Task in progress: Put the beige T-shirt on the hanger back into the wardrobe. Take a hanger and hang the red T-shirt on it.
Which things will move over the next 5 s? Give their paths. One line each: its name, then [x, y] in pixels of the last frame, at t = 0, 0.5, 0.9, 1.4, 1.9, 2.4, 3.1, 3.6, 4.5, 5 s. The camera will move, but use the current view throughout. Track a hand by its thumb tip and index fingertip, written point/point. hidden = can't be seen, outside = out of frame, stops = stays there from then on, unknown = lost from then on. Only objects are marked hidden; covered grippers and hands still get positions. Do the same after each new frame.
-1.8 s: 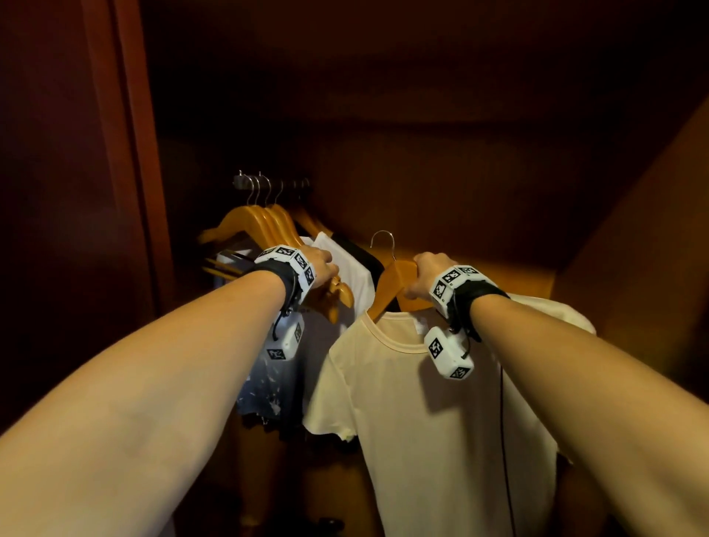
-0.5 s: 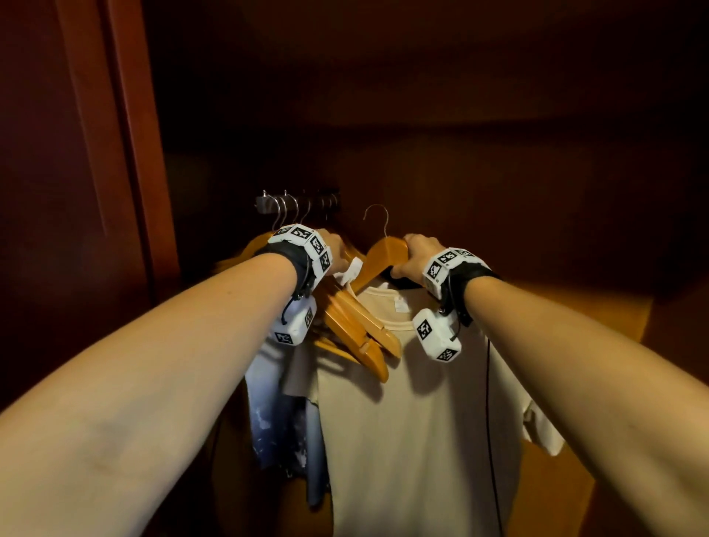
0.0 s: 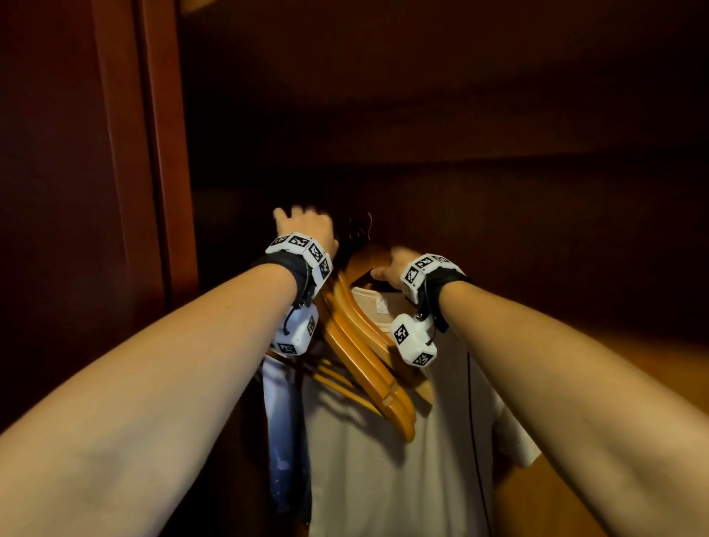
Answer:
beige T-shirt on wooden hanger: [393, 443] [378, 443] [366, 445] [350, 437] [356, 452] stops
wooden hanger: [360, 316] [360, 316] [360, 316] [360, 316] [332, 303] [335, 281] [385, 257] [485, 287] outside hidden
bunch of empty wooden hangers: [346, 330] [341, 332] [338, 330] [337, 328] [328, 337] [332, 340] [303, 298] stops
left hand: [335, 239]/[317, 225] [329, 239]/[310, 243] [327, 238]/[311, 240] [329, 238]/[311, 238] [328, 244]/[313, 228] [330, 253]/[313, 232] [373, 261]/[355, 231] [450, 288]/[427, 258] outside/[644, 426] unknown
right hand: [373, 270]/[387, 261] [354, 266]/[363, 261] [351, 275]/[362, 274] [352, 264]/[360, 261] [327, 268]/[329, 273] [328, 287]/[346, 291] [375, 255]/[392, 259] [460, 291]/[487, 261] outside unknown

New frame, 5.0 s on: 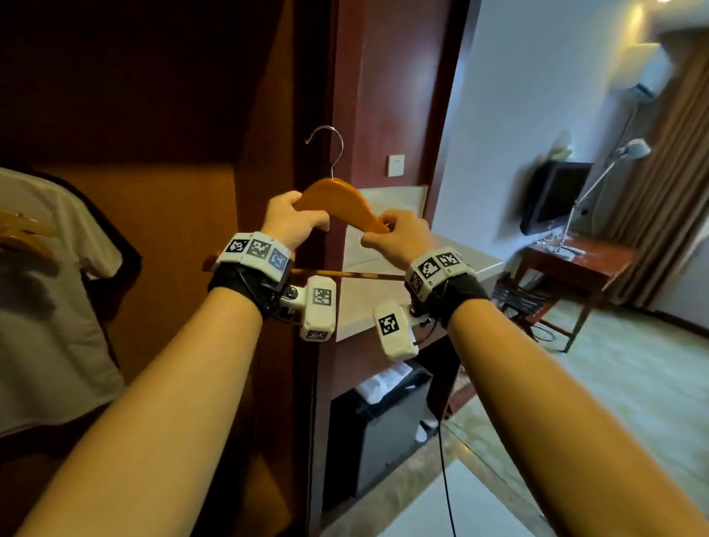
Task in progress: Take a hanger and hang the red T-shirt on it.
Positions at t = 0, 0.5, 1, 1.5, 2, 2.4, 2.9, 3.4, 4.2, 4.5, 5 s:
wooden hanger: [335, 204] [526, 260] [588, 279] [636, 279] [696, 266] outside outside outside outside outside outside
left hand: [329, 228]/[318, 215] [526, 281]/[525, 263] [587, 287]/[584, 275] [632, 282]/[633, 269] [688, 265]/[693, 258] outside outside outside outside outside outside
right hand: [361, 240]/[369, 236] [555, 287]/[558, 285] [633, 307]/[642, 308] [675, 307]/[683, 304] outside outside outside outside outside outside outside

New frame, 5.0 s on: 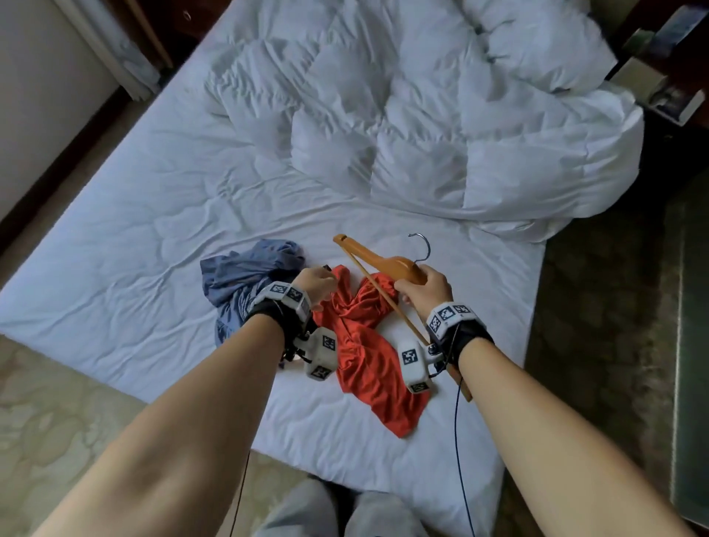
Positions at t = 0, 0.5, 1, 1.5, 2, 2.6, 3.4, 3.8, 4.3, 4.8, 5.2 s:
wooden hanger: [399, 270] [381, 274] [377, 277] [372, 275] [383, 279] [392, 268] [425, 150] [464, 3] outside outside outside
red T-shirt: [366, 349] [366, 349] [365, 338] [361, 336] [365, 338] [372, 335] [390, 307] [375, 259] [63, 287] outside outside
left hand: [333, 286]/[339, 287] [321, 288]/[324, 292] [345, 295]/[333, 301] [353, 299]/[353, 290] [352, 302]/[355, 286] [360, 282]/[360, 284] [390, 148]/[390, 155] outside/[356, 34] outside unknown
right hand: [396, 285]/[401, 281] [377, 286]/[382, 278] [374, 292]/[376, 292] [361, 281]/[367, 287] [380, 307]/[385, 298] [382, 293]/[385, 291] [399, 195]/[395, 181] [408, 87]/[418, 79] outside outside outside

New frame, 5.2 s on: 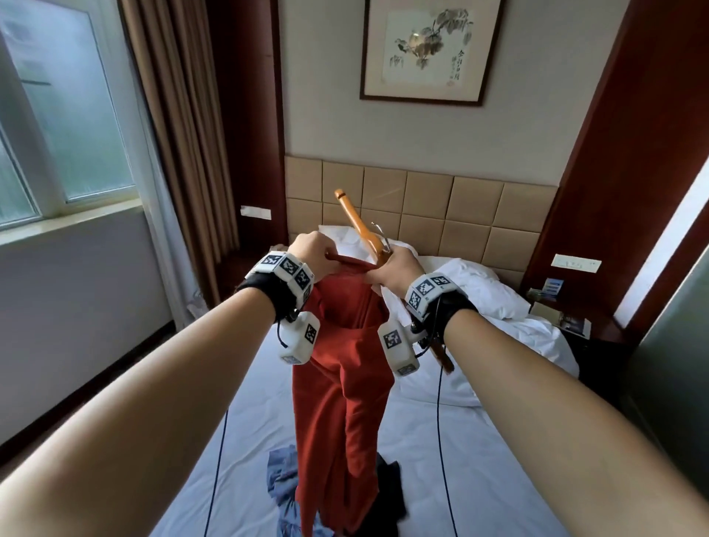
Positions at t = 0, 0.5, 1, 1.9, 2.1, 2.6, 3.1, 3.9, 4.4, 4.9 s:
wooden hanger: [378, 250] [374, 281] [389, 307] [404, 361] [402, 362] [391, 357] [371, 339] [373, 304] [384, 299] [375, 294]
red T-shirt: [341, 382] [352, 367] [344, 431] [335, 438] [335, 448] [347, 443] [335, 410] [346, 401] [346, 403] [352, 391]
left hand: [340, 266]/[336, 263] [331, 299]/[333, 302] [327, 321]/[333, 321] [277, 324]/[281, 321] [286, 323]/[286, 317] [304, 335]/[317, 334] [340, 329]/[343, 330] [359, 282]/[363, 289] [397, 279]/[379, 289] [400, 283]/[369, 297]
right hand: [362, 282]/[373, 269] [367, 311]/[371, 292] [376, 316]/[381, 312] [409, 339]/[411, 365] [406, 341]/[410, 367] [390, 337]/[401, 361] [365, 353]/[371, 340] [362, 319]/[365, 305] [368, 311]/[370, 293] [370, 305]/[371, 289]

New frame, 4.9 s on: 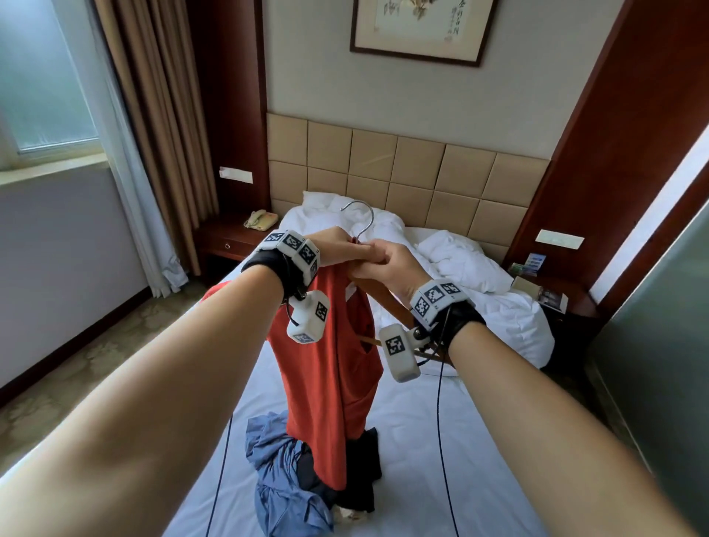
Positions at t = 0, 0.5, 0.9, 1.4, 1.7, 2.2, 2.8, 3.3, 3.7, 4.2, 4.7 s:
wooden hanger: [357, 264] [342, 270] [336, 273] [336, 248] [336, 239] [340, 234] [341, 227] [344, 230] [345, 226] [371, 203] [391, 196]
red T-shirt: [329, 365] [298, 371] [288, 362] [314, 345] [316, 337] [325, 334] [340, 329] [342, 328] [351, 337] [352, 341] [349, 323]
left hand: [385, 252]/[351, 266] [371, 257]/[333, 256] [360, 262]/[338, 263] [353, 228]/[325, 232] [348, 219]/[324, 225] [352, 213]/[324, 224] [348, 207]/[323, 221] [363, 207]/[325, 224] [362, 199]/[334, 222] [324, 193]/[313, 231] [271, 212]/[274, 227]
right hand: [351, 274]/[352, 258] [356, 277]/[350, 283] [350, 299]/[339, 298] [388, 274]/[396, 291] [404, 280]/[412, 283] [425, 285]/[433, 287] [452, 277]/[449, 281] [399, 242]/[403, 257] [350, 243]/[356, 241] [392, 232]/[391, 222] [400, 217]/[412, 215]

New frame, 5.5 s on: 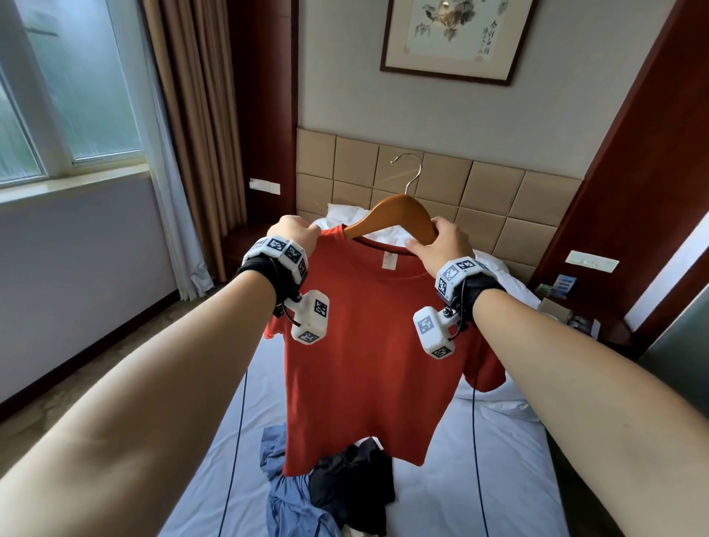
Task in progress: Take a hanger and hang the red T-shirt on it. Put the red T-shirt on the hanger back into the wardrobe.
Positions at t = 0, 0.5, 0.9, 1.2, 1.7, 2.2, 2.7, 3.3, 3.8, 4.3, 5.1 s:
wooden hanger: [399, 213] [372, 216] [352, 203] [340, 195] [353, 203] [362, 209] [364, 206] [396, 204] [527, 228] outside hidden
red T-shirt: [368, 349] [371, 360] [347, 355] [338, 348] [338, 354] [341, 359] [345, 364] [358, 353] [464, 400] outside hidden
left hand: [315, 225]/[314, 238] [362, 240]/[349, 225] [349, 218]/[322, 215] [338, 212]/[313, 207] [352, 222]/[328, 215] [356, 226]/[331, 221] [362, 222]/[332, 217] [389, 218]/[363, 212] [520, 253]/[489, 237] outside unknown
right hand: [409, 239]/[421, 235] [380, 245]/[395, 235] [413, 230]/[414, 244] [447, 238]/[444, 258] [398, 242]/[396, 242] [371, 279]/[371, 277] [382, 262]/[385, 259] [429, 254]/[435, 260] [552, 278]/[552, 277] outside unknown

